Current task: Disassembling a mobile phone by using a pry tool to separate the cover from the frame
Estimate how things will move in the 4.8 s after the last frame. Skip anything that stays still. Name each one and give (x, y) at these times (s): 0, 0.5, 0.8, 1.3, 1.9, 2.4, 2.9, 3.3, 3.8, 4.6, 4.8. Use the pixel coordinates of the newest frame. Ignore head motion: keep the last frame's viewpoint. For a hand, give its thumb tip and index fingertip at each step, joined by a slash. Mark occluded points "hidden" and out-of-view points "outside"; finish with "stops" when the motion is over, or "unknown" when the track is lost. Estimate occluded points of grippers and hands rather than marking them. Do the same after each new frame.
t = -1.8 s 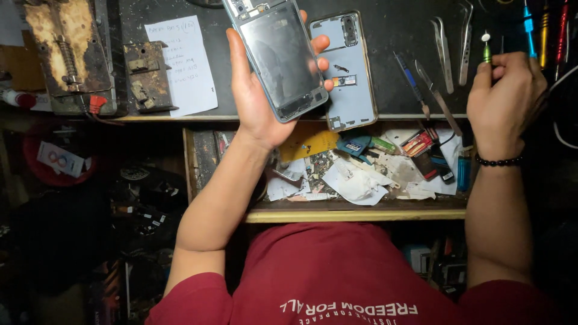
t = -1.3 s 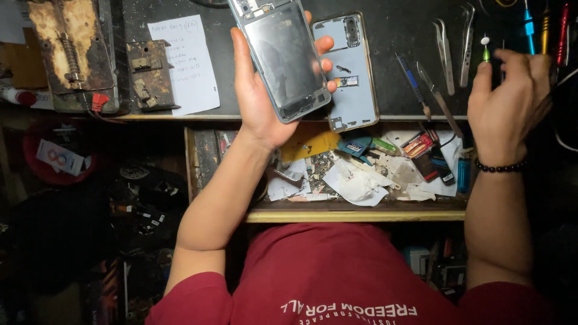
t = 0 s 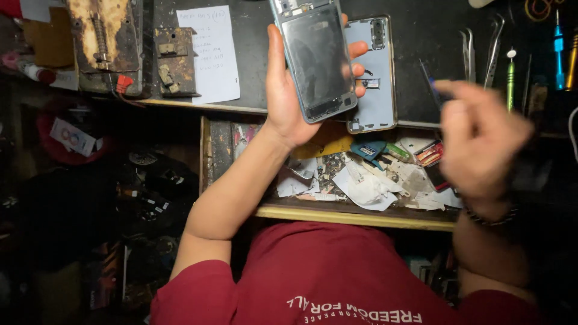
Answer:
opened blue smartphone: (314, 52) (303, 52) (299, 52) (297, 52) (309, 57) (314, 58) (301, 56) (308, 55) (308, 55) (300, 54) (298, 55)
metal scalpel: hidden hidden hidden hidden hidden hidden (343, 156) (372, 158) hidden hidden hidden
left hand: (271, 29)/(344, 22) (258, 42)/(325, 21) (254, 45)/(320, 19) (256, 48)/(331, 44) (270, 42)/(346, 51) (274, 44)/(344, 31) (254, 33)/(325, 22) (261, 30)/(339, 19) (264, 34)/(340, 21) (256, 45)/(325, 19) (255, 46)/(324, 18)
right hand: (459, 100)/(439, 84) (331, 131)/(321, 113) (332, 127)/(318, 109) (339, 131)/(315, 115) (338, 130)/(317, 114) (334, 130)/(319, 118) (327, 151)/(309, 143) (358, 152)/(343, 139) (327, 164)/(325, 161) (326, 120)/(320, 113) (326, 121)/(318, 114)

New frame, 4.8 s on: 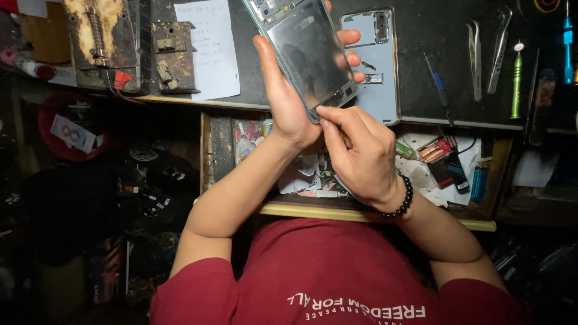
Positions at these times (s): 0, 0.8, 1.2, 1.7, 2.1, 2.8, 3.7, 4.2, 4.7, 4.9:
opened blue smartphone: (301, 50) (303, 51) (301, 52) (303, 49) (308, 47) (311, 42) (306, 43) (311, 48) (307, 51) (307, 52)
metal scalpel: hidden hidden hidden hidden hidden (466, 64) (463, 83) stops
green screwdriver: (517, 84) (517, 84) (517, 84) (517, 84) (517, 84) (517, 84) (521, 67) (377, 130) (344, 127) (343, 127)
left hand: (255, 41)/(327, 11) (255, 38)/(330, 13) (259, 44)/(335, 26) (252, 32)/(331, 11) (260, 27)/(340, 11) (264, 24)/(342, 10) (260, 24)/(339, 10) (264, 27)/(341, 12) (262, 33)/(339, 19) (268, 35)/(347, 41)
right hand: (330, 119)/(321, 111) (327, 118)/(323, 113) (326, 122)/(319, 117) (319, 127)/(308, 114) (459, 93)/(454, 71) (464, 75)/(463, 70) (513, 77)/(528, 72) (374, 132)/(364, 116) (350, 131)/(337, 113) (350, 132)/(339, 114)

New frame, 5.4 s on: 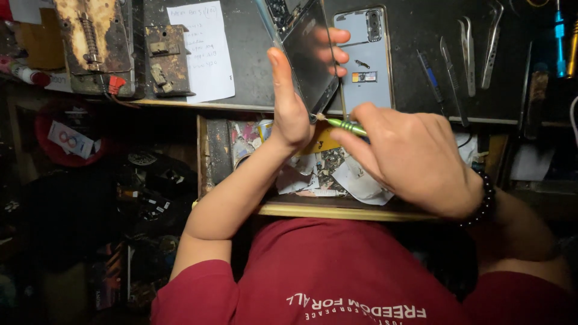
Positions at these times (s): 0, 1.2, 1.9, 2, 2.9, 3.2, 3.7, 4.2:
opened blue smartphone: (305, 50) (296, 49) (297, 38) (299, 40) (313, 34) (317, 38) (325, 44) (331, 62)
light blue phone back cover: (365, 65) (365, 65) (365, 65) (365, 65) (369, 66) (376, 51) (389, 28) (389, 28)
green screwdriver: (352, 128) (379, 96) (418, 77) (429, 77) hidden hidden hidden (515, 44)
left hand: (272, 53)/(337, 39) (254, 36)/(328, 32) (250, 16)/(328, 4) (252, 14)/(330, 7) (266, 16)/(348, 15) (270, 16)/(353, 22) (284, 20)/(361, 25) (292, 21)/(371, 41)
right hand: (336, 139)/(368, 129) (381, 103)/(369, 88) (372, 80)/(387, 80) (372, 77)/(384, 79) (346, 111)/(390, 61) (353, 92)/(382, 49) (449, 39)/(451, 3) (508, 57)/(514, 40)

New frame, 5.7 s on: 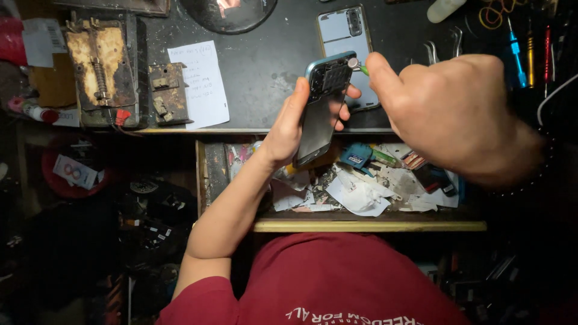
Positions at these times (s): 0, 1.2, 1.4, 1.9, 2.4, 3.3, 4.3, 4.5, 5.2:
opened blue smartphone: (322, 110) (319, 111) (317, 109) (314, 106) (313, 106) (299, 99) (297, 98) (299, 98) (287, 90)
green screwdriver: (367, 70) (359, 62) (360, 63) (354, 57) (349, 57) (373, 53) (416, 49) (420, 51) (428, 121)
left hand: (303, 81)/(351, 85) (297, 72)/(346, 80) (295, 71)/(344, 74) (291, 69)/(341, 71) (289, 66)/(338, 72) (268, 53)/(328, 64) (265, 49)/(330, 62) (267, 51)/(333, 65) (251, 46)/(317, 55)
right hand: (403, 78)/(373, 59) (361, 69)/(384, 72) (349, 72)/(387, 64) (355, 62)/(383, 60) (379, 54)/(372, 51) (375, 54)/(394, 50) (355, 73)/(362, 70) (351, 73)/(365, 71) (338, 111)/(370, 68)

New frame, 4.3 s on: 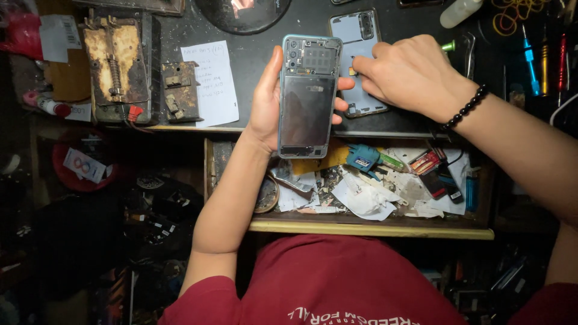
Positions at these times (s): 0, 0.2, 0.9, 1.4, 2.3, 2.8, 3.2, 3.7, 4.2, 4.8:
opened blue smartphone: (308, 97) (309, 98) (298, 90) (298, 90) (310, 94) (312, 96) (316, 96) (316, 94) stops
light blue phone back cover: (358, 63) (358, 63) (366, 60) (371, 64) (399, 24) outside stops
green screwdriver: (429, 52) (433, 54) (446, 124) (455, 121) hidden hidden (513, 63) (493, 73) (491, 74) (505, 82)
left hand: (278, 49)/(341, 63) (280, 50)/(345, 66) (264, 45)/(329, 56) (263, 45)/(328, 54) (279, 47)/(340, 60) (283, 48)/(343, 60) (286, 51)/(348, 63) (280, 53)/(345, 57) (284, 55)/(347, 57) (281, 56)/(342, 52)
right hand: (366, 75)/(373, 72) (361, 75)/(376, 73) (347, 112)/(381, 70) (354, 105)/(392, 59) unknown

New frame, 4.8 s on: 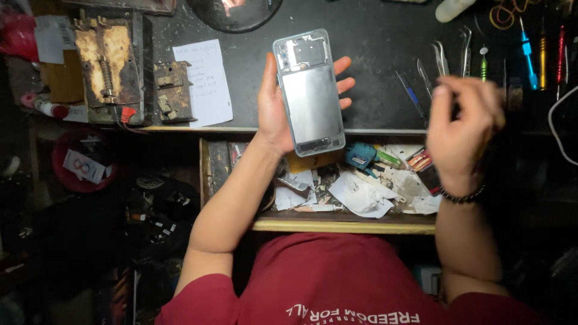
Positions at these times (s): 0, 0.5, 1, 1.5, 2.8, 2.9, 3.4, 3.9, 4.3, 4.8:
opened blue smartphone: (310, 93) (311, 95) (377, 95) (392, 122) (355, 105) (351, 99) (351, 93) (349, 96) (346, 100) (350, 102)
metal scalpel: (426, 81) (426, 81) (426, 81) (426, 81) (463, 98) (459, 109) (440, 162) (412, 177) (412, 190) (421, 192)
left hand: (270, 58)/(333, 52) (274, 59)/(334, 55) (345, 122)/(305, 36) (372, 122)/(392, 85) (361, 121)/(347, 66) (358, 116)/(343, 61) (356, 120)/(332, 63) (359, 121)/(346, 104) (359, 123)/(348, 107) (366, 126)/(359, 105)
right hand: (443, 90)/(441, 84) (331, 149)/(318, 150) (434, 111)/(426, 119) (424, 107)/(443, 136) (459, 93)/(466, 75) (456, 104)/(455, 84) (428, 156)/(426, 112) (388, 158)/(377, 133) (385, 161)/(374, 141) (389, 158)/(373, 138)

